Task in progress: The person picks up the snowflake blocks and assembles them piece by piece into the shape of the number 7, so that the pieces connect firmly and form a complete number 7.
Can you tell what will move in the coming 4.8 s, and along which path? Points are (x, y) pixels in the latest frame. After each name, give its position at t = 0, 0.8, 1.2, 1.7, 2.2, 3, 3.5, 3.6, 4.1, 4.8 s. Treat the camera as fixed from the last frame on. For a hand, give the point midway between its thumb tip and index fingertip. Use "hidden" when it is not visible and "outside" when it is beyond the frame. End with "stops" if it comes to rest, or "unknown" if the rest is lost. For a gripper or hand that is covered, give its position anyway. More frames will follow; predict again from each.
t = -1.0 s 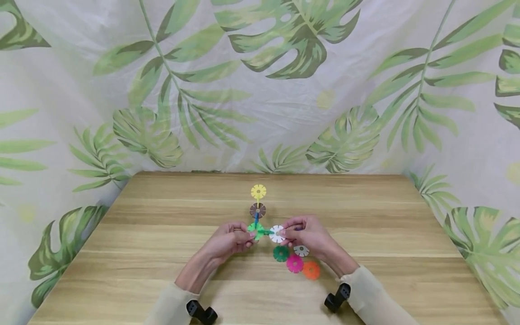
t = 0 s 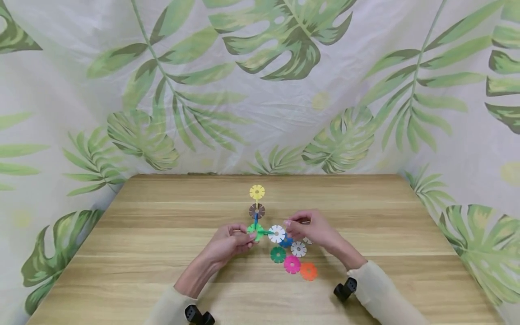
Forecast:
white snowflake block: (277, 234) (269, 233) (269, 233) (270, 234) (270, 232) (271, 231) (270, 233) (269, 234) stops
white snowflake block: (308, 239) (309, 237) (310, 238) (310, 238) (304, 237) (286, 234) (283, 233) (282, 234) (276, 234) (274, 235)
right hand: (276, 226) (300, 236) (302, 237) (302, 237) (298, 236) (282, 233) (276, 232) (275, 233) (270, 237) (268, 237)

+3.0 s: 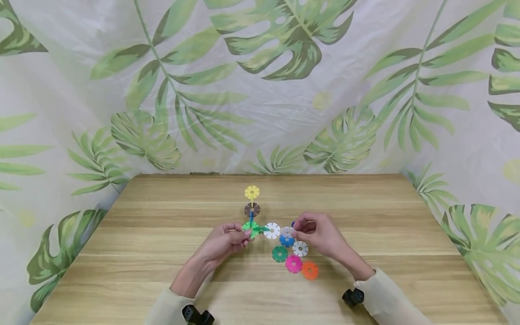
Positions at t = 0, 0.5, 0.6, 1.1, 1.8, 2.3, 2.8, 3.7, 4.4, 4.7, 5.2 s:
yellow, brown, blue and green snowflake block assembly: (252, 216) (252, 218) (252, 219) (249, 217) (249, 216) (250, 206) (245, 205) (239, 203) stops
white snowflake block: (272, 230) (272, 232) (271, 233) (269, 233) (267, 234) (266, 222) (259, 225) (254, 220) (252, 220) (254, 217) (256, 216)
white snowflake block: (288, 233) (285, 232) (284, 233) (278, 233) (276, 234) (276, 224) (269, 229) (265, 224) (264, 223) (265, 222) (266, 220)
dark blue snowflake block: (294, 226) hidden hidden hidden hidden hidden hidden (300, 226) (295, 226) (289, 225) (280, 229)
left hand: (241, 233) (240, 234) (240, 235) (238, 233) (238, 231) (253, 229) (249, 226) (244, 223) stops
right hand: (283, 233) (278, 231) (277, 232) (272, 236) (270, 236) (268, 226) (264, 228) (292, 226) (289, 221) (282, 222) (275, 227)

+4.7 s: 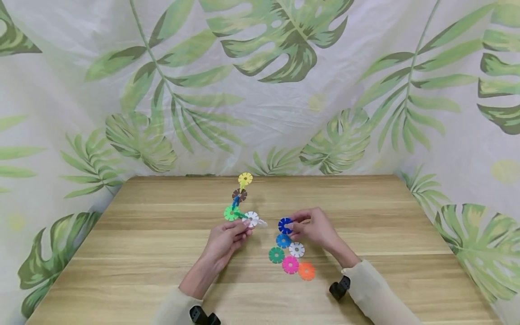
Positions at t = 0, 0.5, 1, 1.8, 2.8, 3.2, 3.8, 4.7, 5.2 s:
yellow, brown, blue and green snowflake block assembly: (236, 202) (238, 201) (239, 202) (242, 205) (242, 200) (246, 196) (241, 198) (232, 196) (234, 195)
white snowflake block: (251, 218) (252, 217) (253, 220) (254, 225) (253, 222) (253, 218) (247, 220) (239, 216) (241, 216)
white snowflake block: (262, 223) (263, 221) (263, 225) (264, 229) (262, 228) (262, 226) (256, 226) (247, 223) (249, 222)
dark blue snowflake block: (285, 226) (277, 230) (274, 232) (274, 234) (269, 234) (268, 231) (264, 232) (255, 228) (257, 228)
left hand: (241, 221) (242, 220) (242, 222) (244, 227) (242, 224) (248, 226) (249, 231) (242, 229) (244, 228)
right hand: (279, 223) (271, 228) (269, 230) (268, 231) (263, 232) (263, 230) (262, 227) (289, 247) (289, 245)

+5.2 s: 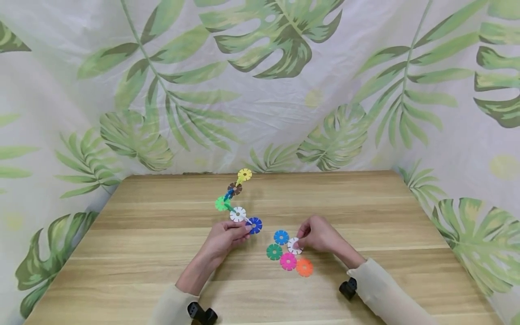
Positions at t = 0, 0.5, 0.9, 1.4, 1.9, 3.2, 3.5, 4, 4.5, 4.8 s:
white snowflake block: (295, 246) (276, 236) (271, 232) (269, 230) stops
orange snowflake block: (304, 267) (304, 267) (304, 267) (304, 267) (304, 267) (304, 267) (305, 264) (284, 241) (277, 235) (277, 236)
right hand: (286, 242) (271, 234) (265, 232) (260, 233) (259, 230) (293, 267) (292, 260) (279, 238) (272, 233) (271, 233)

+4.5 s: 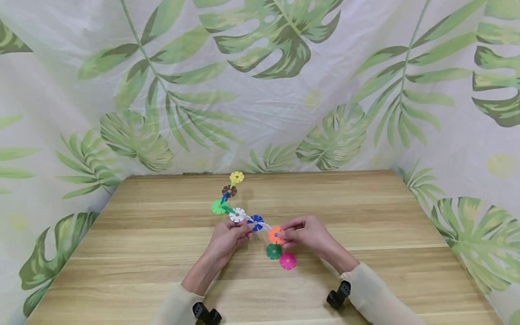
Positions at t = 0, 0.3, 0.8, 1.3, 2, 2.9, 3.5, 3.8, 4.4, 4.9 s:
yellow, brown, blue and green snowflake block assembly: (226, 197) (226, 195) (228, 194) (225, 191) (214, 195) (211, 196) (211, 191) (208, 195) (201, 190) (204, 199)
white snowflake block: (237, 215) (238, 214) (239, 212) (235, 210) (226, 211) (224, 210) (225, 207) (223, 212) (218, 204) (219, 211)
white snowflake block: (247, 218) (248, 218) (247, 216) (244, 215) (236, 214) (233, 213) (234, 211) (233, 213) (228, 206) (229, 213)
dark blue snowflake block: (256, 222) (257, 223) (256, 221) (252, 219) (245, 216) (243, 216) (243, 214) (242, 216) (239, 209) (238, 215)
white snowflake block: (266, 227) (267, 227) (266, 225) (261, 224) (255, 219) (253, 217) (255, 217) (253, 217) (249, 210) (250, 216)
orange snowflake block: (276, 235) (276, 235) (275, 231) (270, 229) (264, 224) (262, 222) (264, 222) (263, 221) (259, 214) (259, 219)
pink snowflake block: (288, 261) (288, 261) (288, 261) (288, 261) (288, 261) (277, 226) (273, 224) (273, 223) (270, 215) (269, 221)
left hand: (243, 225) (244, 227) (245, 224) (256, 230) (251, 225) (249, 222) (252, 224) (251, 223) (248, 217) (247, 221)
right hand: (272, 232) (270, 233) (268, 227) (264, 225) (280, 258) (270, 231) (266, 227) (265, 225) (266, 224) (271, 235)

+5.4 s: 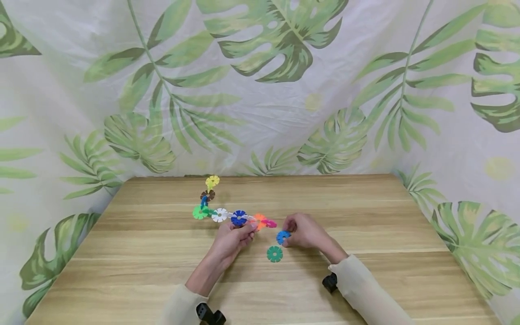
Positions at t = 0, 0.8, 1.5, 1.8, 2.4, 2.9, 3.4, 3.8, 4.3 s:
yellow, brown, blue and green snowflake block assembly: (205, 202) (202, 202) (203, 201) (202, 203) (206, 200) (201, 204) (192, 205) stops
white snowflake block: (219, 215) (217, 215) (217, 214) (216, 215) (221, 215) (215, 217) (207, 217) stops
white snowflake block: (229, 216) (227, 215) (227, 215) (226, 215) (230, 216) (224, 218) (217, 217) stops
dark blue snowflake block: (239, 218) (236, 217) (236, 217) (236, 218) (240, 219) (234, 220) (226, 219) stops
white snowflake block: (249, 218) (247, 217) (248, 217) (247, 218) (251, 220) (245, 221) (238, 218) stops
orange snowflake block: (259, 221) (257, 220) (257, 221) (256, 222) (259, 224) (253, 224) (247, 221) stops
pink snowflake block: (270, 223) (268, 222) (268, 223) (267, 224) (270, 227) (263, 227) (257, 222) stops
light blue snowflake block: (284, 237) (284, 228) (281, 229) (280, 229) (279, 230) (273, 229) (266, 224) stops
green snowflake block: (275, 255) (275, 255) (275, 255) (275, 255) (275, 255) (275, 255) (275, 254) (276, 252) (282, 236)
left hand: (247, 224) (244, 222) (244, 223) (243, 224) (247, 226) (241, 227) (234, 223) stops
right hand: (275, 237) (279, 225) (276, 225) (275, 226) (273, 226) (268, 227) (267, 247) (269, 250) (276, 235)

